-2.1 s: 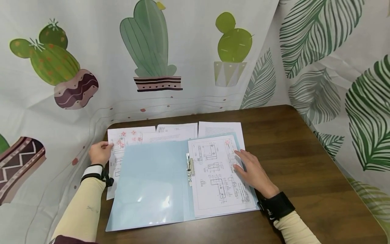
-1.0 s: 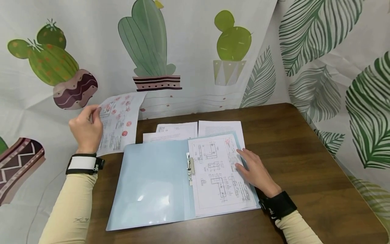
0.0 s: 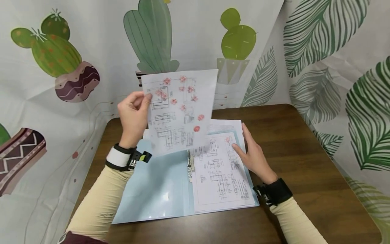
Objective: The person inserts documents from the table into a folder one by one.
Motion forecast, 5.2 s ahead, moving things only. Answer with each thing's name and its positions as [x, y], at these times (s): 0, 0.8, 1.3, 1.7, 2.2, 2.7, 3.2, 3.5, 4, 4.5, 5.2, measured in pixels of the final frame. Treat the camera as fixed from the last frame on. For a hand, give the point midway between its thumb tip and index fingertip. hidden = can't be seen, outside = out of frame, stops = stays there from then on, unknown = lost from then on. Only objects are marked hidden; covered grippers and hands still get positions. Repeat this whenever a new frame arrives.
drawing sheet with red stamps: [179, 111] [209, 131] [217, 135] [222, 142] [223, 150] [222, 157] [220, 163] [219, 165] [218, 167] stops
left hand: [149, 94] [178, 111] [180, 115] [180, 129] [181, 147] [180, 156] [180, 162] [181, 164] [181, 166] unknown
right hand: [234, 135] [233, 141] [238, 142] [242, 147] [243, 153] [241, 159] [239, 163] stops

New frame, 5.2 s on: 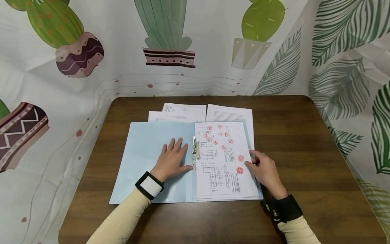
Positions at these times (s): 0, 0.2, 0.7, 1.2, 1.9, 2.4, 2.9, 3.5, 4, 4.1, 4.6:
printed text sheet: [230, 114] [230, 114] [230, 114] [230, 114] [230, 114] [230, 114] [230, 114] [221, 118] stops
right hand: [245, 157] [245, 157] [245, 157] [245, 157] [251, 124] [247, 110] [243, 110] [244, 114] stops

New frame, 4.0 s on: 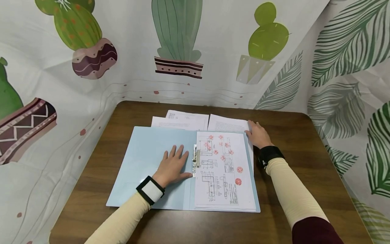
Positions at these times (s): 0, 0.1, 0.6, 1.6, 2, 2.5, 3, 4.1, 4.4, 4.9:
printed text sheet: [229, 125] [229, 125] [229, 125] [231, 125] [232, 125] [232, 125] [240, 125] [279, 114] [291, 102] [301, 99]
right hand: [245, 126] [245, 126] [245, 126] [250, 124] [247, 129] [246, 131] [254, 125] [305, 97] [322, 89] [333, 92]

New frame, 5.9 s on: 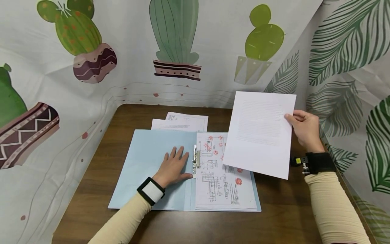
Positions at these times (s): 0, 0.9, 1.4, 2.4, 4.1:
printed text sheet: [260, 134] [243, 151] [234, 159] [226, 166] [225, 169]
right hand: [284, 114] [259, 128] [248, 136] [239, 142] [240, 146]

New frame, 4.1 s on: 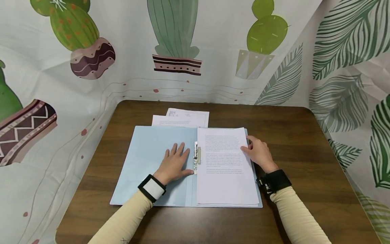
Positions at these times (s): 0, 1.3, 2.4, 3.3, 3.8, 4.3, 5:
right hand: [242, 142] [242, 143] [225, 158] [226, 165] [227, 165] [228, 166] [228, 168]

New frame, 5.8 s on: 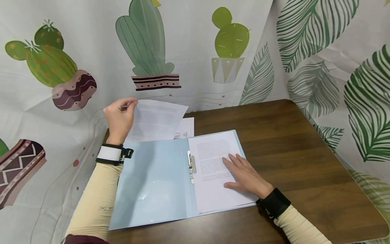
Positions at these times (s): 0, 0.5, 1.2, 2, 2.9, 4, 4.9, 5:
printed text sheet with torn corner: [155, 123] [152, 111] [174, 123] [199, 147] [208, 154] [225, 156] [224, 162] [224, 162]
left hand: [133, 99] [118, 83] [134, 90] [164, 109] [170, 117] [176, 156] [174, 161] [174, 161]

